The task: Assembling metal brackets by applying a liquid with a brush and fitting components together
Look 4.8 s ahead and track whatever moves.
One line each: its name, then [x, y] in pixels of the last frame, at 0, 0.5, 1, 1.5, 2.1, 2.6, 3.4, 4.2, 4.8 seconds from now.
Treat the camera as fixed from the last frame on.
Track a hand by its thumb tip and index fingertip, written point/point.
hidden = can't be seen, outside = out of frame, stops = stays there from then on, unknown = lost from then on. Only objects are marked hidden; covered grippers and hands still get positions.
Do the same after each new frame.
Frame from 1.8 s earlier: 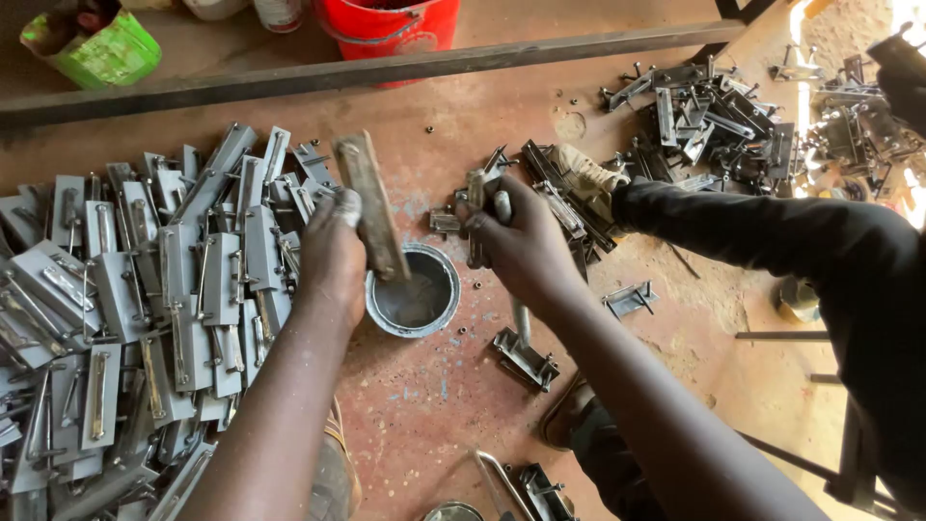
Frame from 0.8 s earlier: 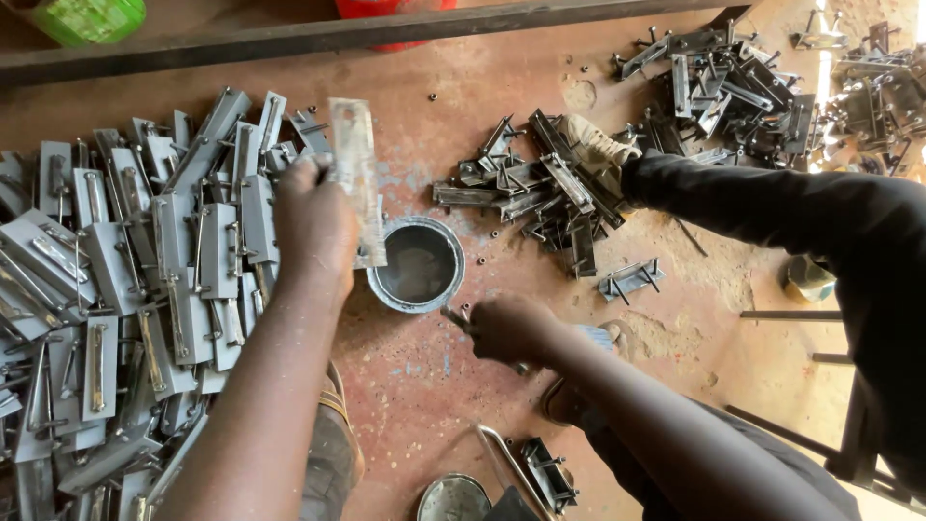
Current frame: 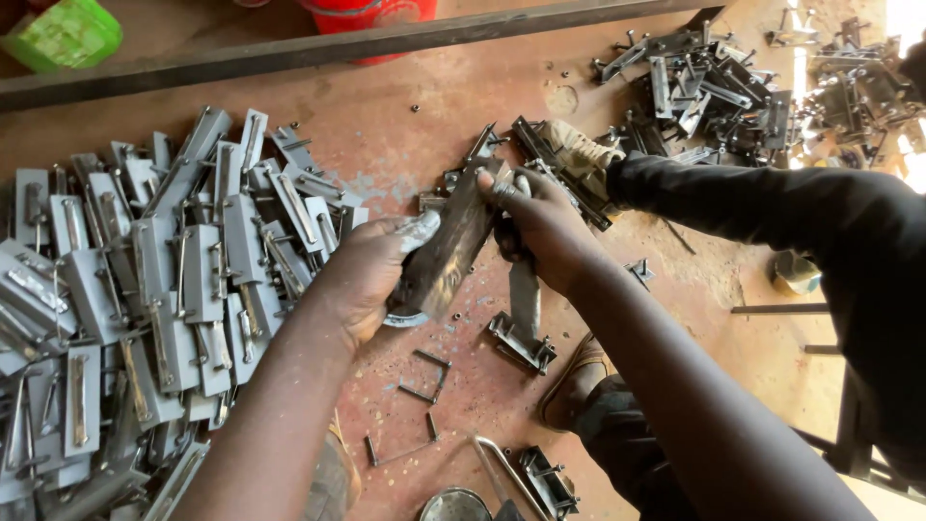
steel angle bracket with holes: [454, 243] [466, 190] [346, 135] [270, 130] [320, 125] [340, 145] [426, 174] [426, 179] [407, 164]
gray-stained paintbrush: [524, 268] [517, 259] [443, 278] [441, 269] [439, 258] [460, 246] [500, 139] [502, 128] [525, 137]
left hand: [450, 227]/[453, 236] [467, 222]/[459, 217] [265, 140]/[283, 149] [259, 167]/[272, 143] [277, 137]/[284, 127] [298, 163]/[302, 155] [367, 197]/[374, 182] [369, 196]/[378, 185] [342, 187]/[349, 173]
right hand: [478, 176]/[489, 197] [517, 149]/[515, 180] [439, 225]/[461, 264] [397, 282]/[407, 281] [462, 251]/[462, 241] [484, 220]/[484, 222] [550, 129]/[524, 131] [542, 109]/[529, 110] [555, 115]/[555, 117]

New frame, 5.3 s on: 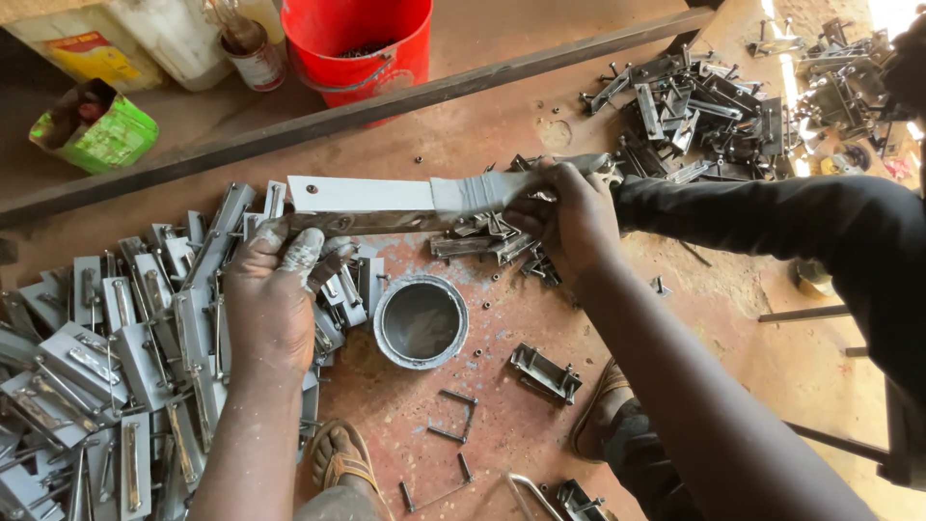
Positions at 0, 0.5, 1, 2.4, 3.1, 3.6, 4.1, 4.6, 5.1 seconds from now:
steel angle bracket with holes: [369, 203] [427, 235] [406, 244] [378, 231] [374, 221] [409, 240] [411, 241] [462, 259] [349, 304]
gray-stained paintbrush: [518, 184] [460, 185] [475, 190] [478, 204] [535, 164] [499, 169] [548, 193] [496, 197] [544, 189]
left hand: [317, 237]/[317, 215] [376, 247]/[383, 231] [351, 248]/[355, 258] [331, 244]/[338, 234] [300, 246]/[303, 245] [357, 243]/[368, 236] [359, 251]/[364, 244] [406, 264]/[415, 251] [327, 294]/[351, 277]
right hand: [542, 166]/[546, 167] [500, 159]/[493, 161] [499, 171]/[497, 175] [478, 184]/[481, 182] [545, 144]/[546, 142] [522, 146]/[522, 144] [550, 173]/[551, 172] [512, 168]/[507, 170] [544, 168]/[545, 171]

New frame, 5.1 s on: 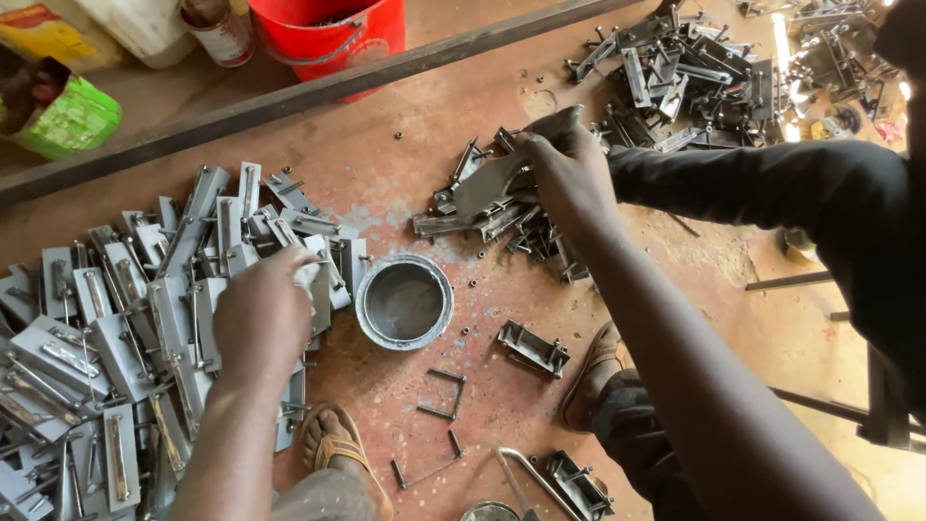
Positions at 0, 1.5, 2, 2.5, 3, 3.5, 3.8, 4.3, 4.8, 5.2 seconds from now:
steel angle bracket with holes: [318, 289] [344, 245] [325, 242] [374, 251] [321, 233] [325, 238] [318, 228] [361, 248] [396, 256] [340, 245]
gray-stained paintbrush: [517, 162] [435, 209] [489, 184] [386, 217] [475, 148] [459, 169] [476, 192] [484, 182] [438, 205] [479, 201]
left hand: [294, 280]/[320, 261] [288, 253]/[294, 248] [243, 243]/[245, 232] [293, 245]/[300, 228] [251, 237]/[247, 229] [248, 235]/[247, 227] [237, 236]/[233, 227] [306, 244]/[312, 233] [336, 254]/[346, 248] [262, 234]/[272, 230]
right hand: [515, 140]/[517, 143] [415, 217]/[420, 205] [489, 168]/[496, 173] [393, 218]/[391, 219] [483, 143]/[480, 134] [465, 174]/[463, 156] [483, 190]/[480, 190] [489, 157]/[492, 155] [443, 175]/[452, 180] [479, 179]/[487, 188]

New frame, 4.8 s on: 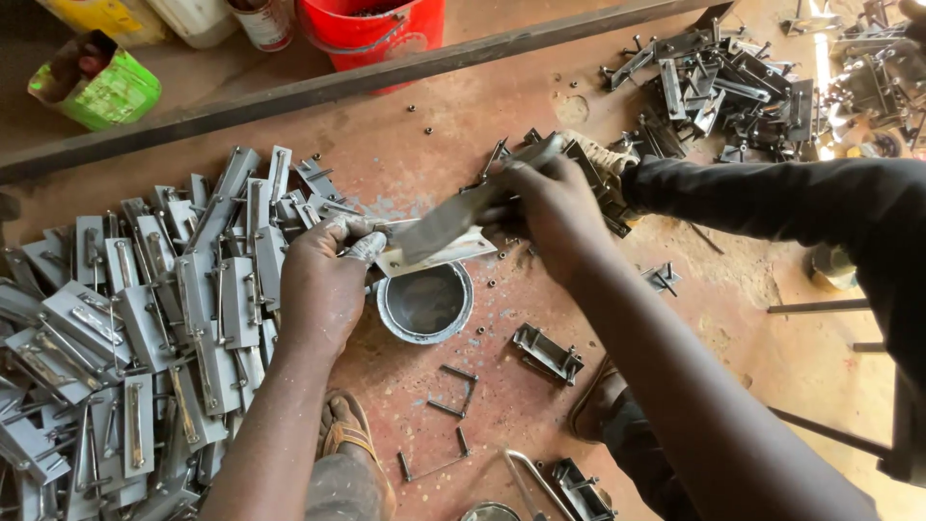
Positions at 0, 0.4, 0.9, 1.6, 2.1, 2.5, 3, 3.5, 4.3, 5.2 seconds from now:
steel angle bracket with holes: [431, 246] [380, 230] [376, 221] [359, 218] [385, 220] [388, 237] [331, 219] [390, 259] [380, 235] [366, 203]
gray-stained paintbrush: [477, 198] [520, 196] [490, 202] [504, 182] [499, 180] [545, 151] [545, 144] [470, 185] [445, 217] [492, 384]
left hand: [373, 239]/[383, 234] [307, 214]/[316, 211] [301, 206]/[304, 197] [286, 219]/[285, 214] [319, 218]/[325, 212] [332, 246]/[348, 236] [295, 232]/[312, 215] [341, 247]/[354, 238] [312, 225]/[315, 211] [306, 201]/[308, 186]
right hand: [487, 168]/[494, 174] [523, 175]/[529, 184] [504, 177]/[505, 179] [519, 158]/[520, 159] [509, 159]/[515, 166] [556, 127]/[561, 139] [556, 119]/[559, 126] [492, 166]/[484, 173] [463, 192]/[469, 192] [459, 392]/[460, 388]

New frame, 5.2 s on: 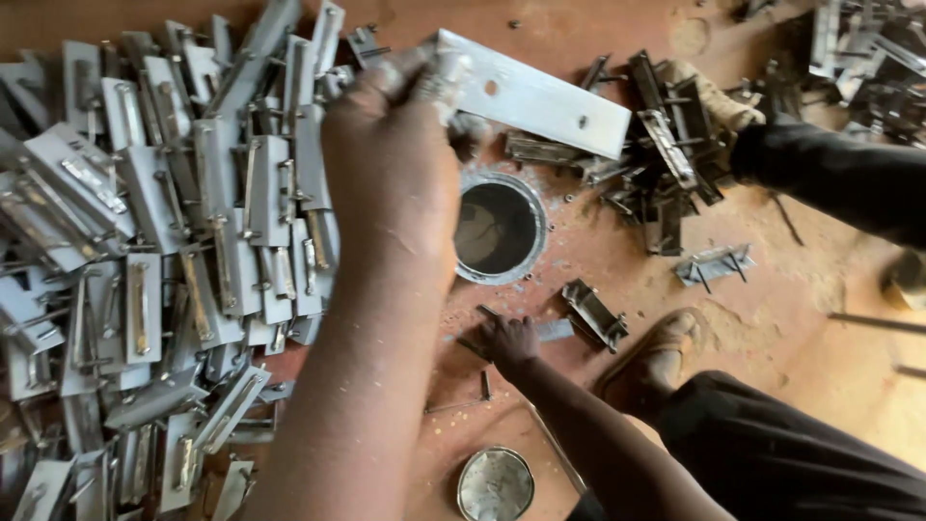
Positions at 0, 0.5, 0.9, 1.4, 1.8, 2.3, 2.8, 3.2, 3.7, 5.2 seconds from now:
steel angle bracket with holes: [532, 98] [557, 103] [564, 146] [580, 172] [574, 177] [579, 205] [622, 332] [600, 324] [642, 159] [502, 229]
gray-stained paintbrush: [524, 334] [566, 323] [749, 272] [754, 261] [719, 250] [655, 242] [689, 237] [658, 257] [664, 277] [646, 241]
U-shaped double-bolt piece: [477, 333] [517, 318] [667, 179] [657, 182] [613, 192] [581, 224] [572, 325] [552, 312] [636, 174] hidden
left hand: [445, 75]/[453, 50] [482, 54]/[492, 35] [501, 95]/[511, 84] [538, 127]/[539, 112] [528, 123]/[528, 116] [551, 156]/[556, 147] [629, 286]/[638, 298] [624, 271]/[635, 279] [598, 241]/[586, 273] [531, 244]/[441, 245]
right hand: [488, 336]/[487, 330] [533, 323]/[530, 319] [734, 196]/[722, 173] [716, 176]/[699, 168] [667, 197]/[652, 196] [636, 220]/[641, 221] [663, 248]/[629, 208] [652, 279]/[618, 280] [653, 193]/[644, 192] [655, 241]/[648, 226]

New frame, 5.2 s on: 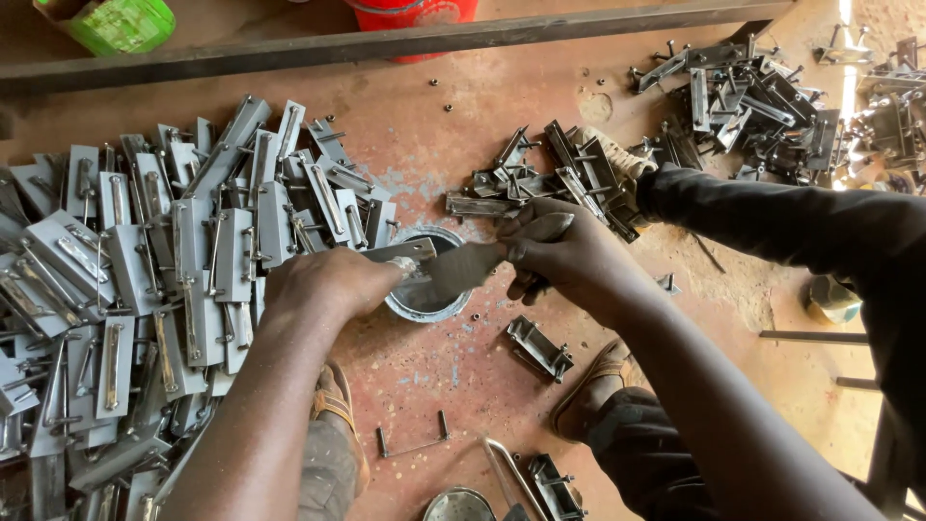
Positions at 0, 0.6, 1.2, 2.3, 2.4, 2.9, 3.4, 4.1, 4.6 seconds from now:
steel angle bracket with holes: [396, 256] [409, 268] [406, 251] [363, 143] [355, 136] [358, 135] [366, 128] [494, 265] [324, 158]
gray-stained paintbrush: [495, 253] [462, 266] [462, 262] [571, 172] [542, 190] [551, 195] [558, 167] [587, 160] [530, 262]
U-shaped double-bolt piece: hidden hidden hidden [408, 129] [403, 121] [410, 124] [405, 108] [517, 267] [360, 149]
left hand: [413, 264]/[354, 274] [426, 278]/[356, 279] [414, 256]/[352, 275] [454, 202]/[301, 95] [442, 206]/[300, 105] [453, 189]/[324, 94] [434, 193]/[343, 133] [467, 308]/[473, 235] [374, 216]/[301, 167]
right hand: [495, 251]/[500, 243] [462, 258]/[471, 259] [468, 257]/[470, 251] [618, 150]/[606, 166] [582, 180]/[583, 181] [580, 173]/[585, 186] [594, 149]/[596, 174] [599, 127]/[601, 145] [517, 219]/[519, 237]

